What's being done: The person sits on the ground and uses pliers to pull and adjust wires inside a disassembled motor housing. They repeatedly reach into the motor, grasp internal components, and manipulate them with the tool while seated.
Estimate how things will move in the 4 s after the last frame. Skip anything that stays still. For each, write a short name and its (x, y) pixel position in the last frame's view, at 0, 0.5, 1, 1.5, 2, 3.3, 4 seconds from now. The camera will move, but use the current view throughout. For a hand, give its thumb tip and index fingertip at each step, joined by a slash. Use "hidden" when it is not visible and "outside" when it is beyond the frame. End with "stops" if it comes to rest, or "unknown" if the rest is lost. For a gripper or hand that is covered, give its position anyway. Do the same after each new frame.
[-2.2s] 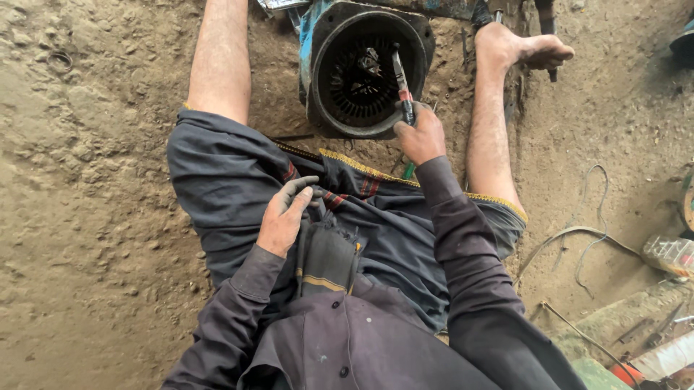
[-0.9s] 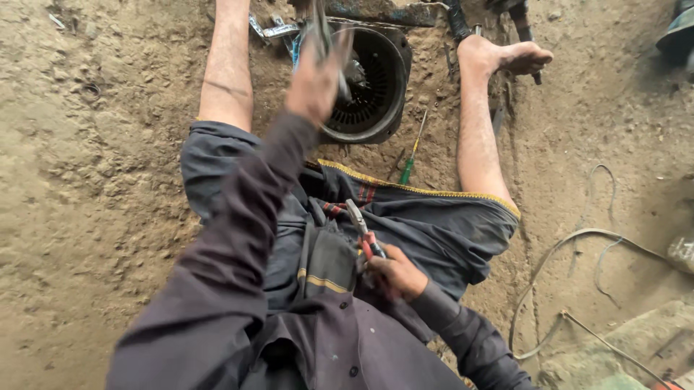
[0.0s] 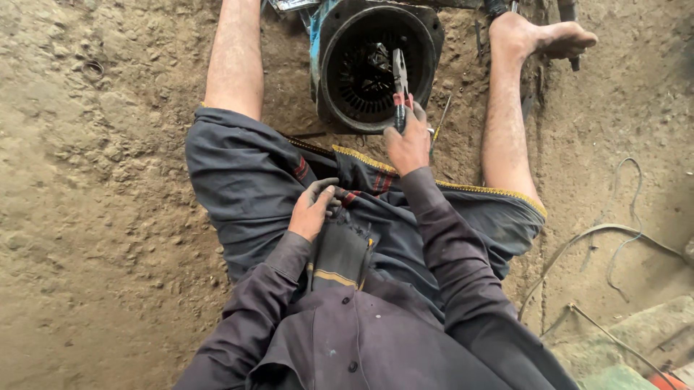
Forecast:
pliers with red and black handles: (401, 95) (404, 92) (400, 91) (417, 227) (383, 224) (400, 87) (387, 230)
left hand: (332, 188)/(338, 180) (334, 189)/(340, 182) (333, 187)/(340, 180) (381, 168)/(385, 155) unknown
right hand: (391, 128)/(399, 96) (387, 126)/(400, 92) (388, 109)/(407, 105) (405, 257)/(410, 242) (387, 257)/(374, 235) (391, 119)/(401, 91) (378, 254)/(380, 239)

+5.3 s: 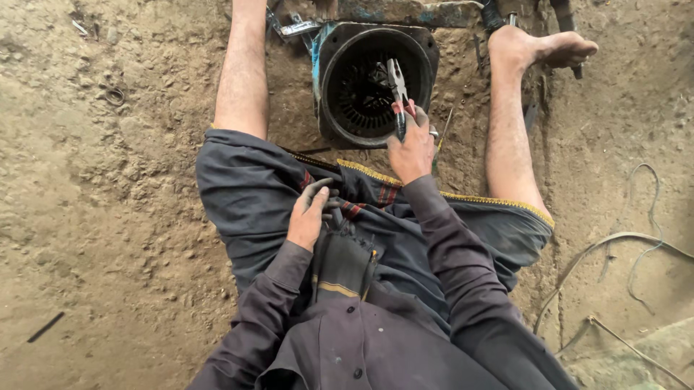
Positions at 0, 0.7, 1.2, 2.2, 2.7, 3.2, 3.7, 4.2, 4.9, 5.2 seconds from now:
pliers with red and black handles: (402, 103) (392, 99) (391, 105) (368, 231) (376, 173) (377, 112) (377, 104) (378, 103) (396, 180) (388, 115)
silvery strip of motor winding: hidden hidden (386, 60) outside hidden hidden hidden hidden hidden hidden
left hand: (323, 190)/(331, 181) (322, 188)/(330, 181) (334, 184)/(342, 177) (316, 22)/(306, 5) (354, 165)/(368, 171) (364, 134)/(363, 132) (368, 126)/(365, 126) (374, 116)/(369, 119) (381, 164)/(396, 176) (376, 133)/(381, 136)
right hand: (395, 138)/(398, 106) (383, 131)/(396, 103) (375, 142)/(388, 140) (367, 258)/(360, 260) (375, 198)/(371, 195) (382, 129)/(389, 119) (379, 122)/(388, 110) (365, 135)/(395, 111) (400, 198)/(397, 193) (394, 131)/(390, 130)

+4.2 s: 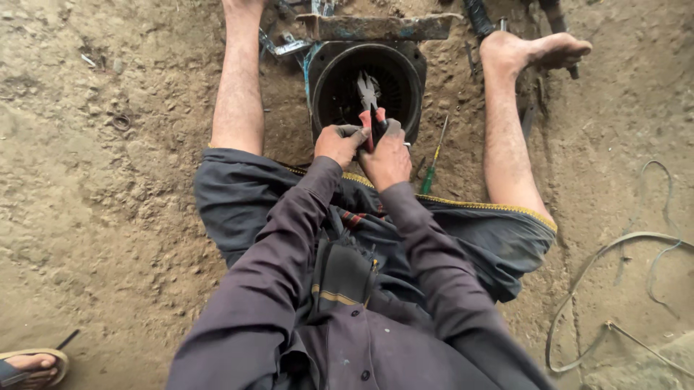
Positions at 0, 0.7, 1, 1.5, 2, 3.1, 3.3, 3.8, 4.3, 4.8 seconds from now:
pliers with red and black handles: (372, 114) (393, 188) (381, 125) (367, 128) (366, 127) (367, 123) (368, 124) (403, 163) (371, 223) (374, 220)
silvery strip of motor winding: hidden hidden hidden hidden hidden hidden hidden (375, 102) (361, 83) hidden
left hand: (368, 127)/(364, 130) (378, 174)/(394, 184) (370, 143)/(377, 146) (359, 148)/(360, 150) (362, 147)/(362, 150) (386, 108)/(386, 134) (390, 122)/(385, 148) (373, 123)/(395, 127) (352, 85)/(352, 79) (345, 180)/(349, 177)
right hand: (360, 146)/(389, 120) (398, 207)/(395, 202) (388, 141)/(385, 140) (380, 140)/(382, 137) (360, 168)/(383, 132) (368, 160)/(384, 142) (370, 168)/(387, 150) (392, 202)/(402, 177) (368, 265)/(359, 233) (377, 256)/(375, 221)

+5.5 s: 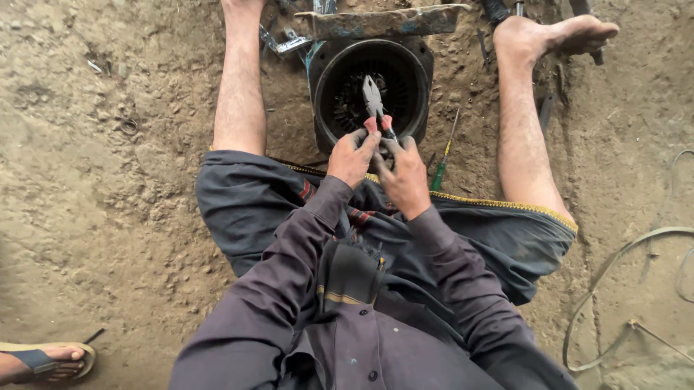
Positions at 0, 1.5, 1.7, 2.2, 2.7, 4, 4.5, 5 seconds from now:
pliers with red and black handles: (377, 120) (372, 116) (373, 116) (374, 115) (373, 116) (390, 145) (385, 112) (381, 110)
left hand: (377, 134)/(377, 142) (371, 132)/(378, 138) (372, 132)/(376, 136) (369, 130)/(369, 138) (371, 130)/(372, 135) (385, 157)/(379, 143) (378, 126)/(375, 112) (377, 119)/(372, 106)
right hand: (376, 155)/(382, 143) (390, 140)/(396, 116) (388, 141)/(394, 118) (395, 139)/(399, 115) (389, 143)/(396, 118) (417, 160)/(420, 155) (404, 124)/(413, 118) (394, 126)/(402, 116)

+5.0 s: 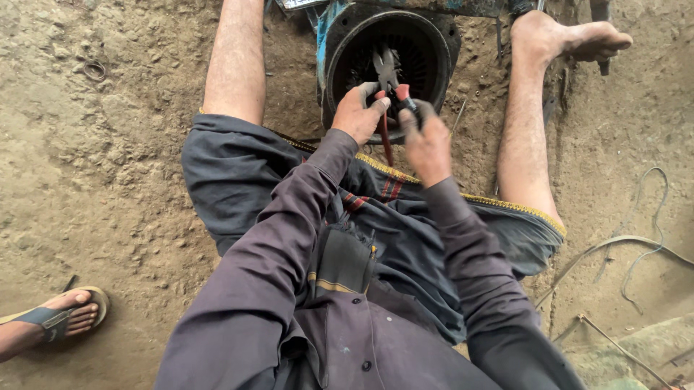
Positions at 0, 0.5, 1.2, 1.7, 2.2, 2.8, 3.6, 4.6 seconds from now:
pliers with red and black handles: (390, 91) (389, 92) (409, 91) (415, 178) (382, 222) (383, 110) (388, 94) (389, 88)
silvery strip of motor winding: hidden hidden (389, 50) (402, 103) hidden hidden hidden hidden
left hand: (385, 100)/(380, 85) (388, 100)/(383, 86) (429, 58)/(422, 85) (394, 93)/(413, 99) unknown
right hand: (404, 110)/(412, 101) (378, 139)/(408, 113) (393, 118)/(413, 118) (400, 205)/(413, 184) (382, 253)/(391, 228) (395, 124)/(404, 111) (400, 107)/(410, 93) (384, 117)/(407, 101)

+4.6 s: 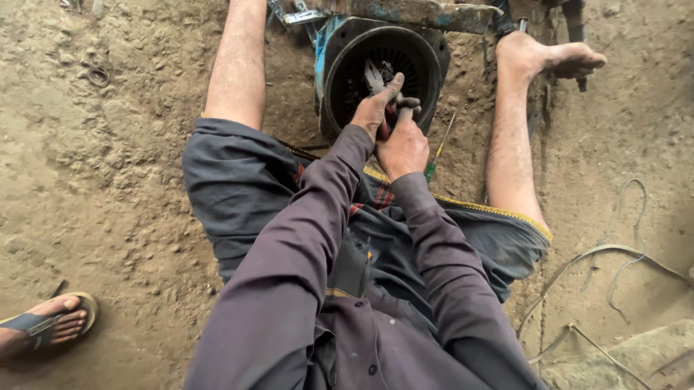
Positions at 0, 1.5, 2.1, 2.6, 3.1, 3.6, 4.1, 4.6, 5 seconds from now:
pliers with red and black handles: (383, 100) (385, 135) (377, 116) (378, 106) (376, 104) (367, 115) (412, 167) (373, 199) (360, 222)
silvery strip of motor winding: hidden hidden hidden hidden hidden hidden (438, 95) (383, 26) outside
left hand: (402, 70)/(411, 93) (386, 79)/(393, 24) (360, 139)/(357, 131) (369, 123)/(369, 121) (388, 103)/(386, 115) (385, 117)/(376, 116) (433, 173)/(426, 157) (393, 46)/(399, 53) (309, 59)/(285, 34)
right hand: (378, 128)/(400, 113) (386, 148)/(385, 151) (376, 128)/(373, 131) (377, 124)/(375, 124) (374, 124)/(379, 143) (357, 138)/(352, 137) (394, 200)/(393, 184) (373, 229)/(360, 203) (360, 246)/(348, 234)

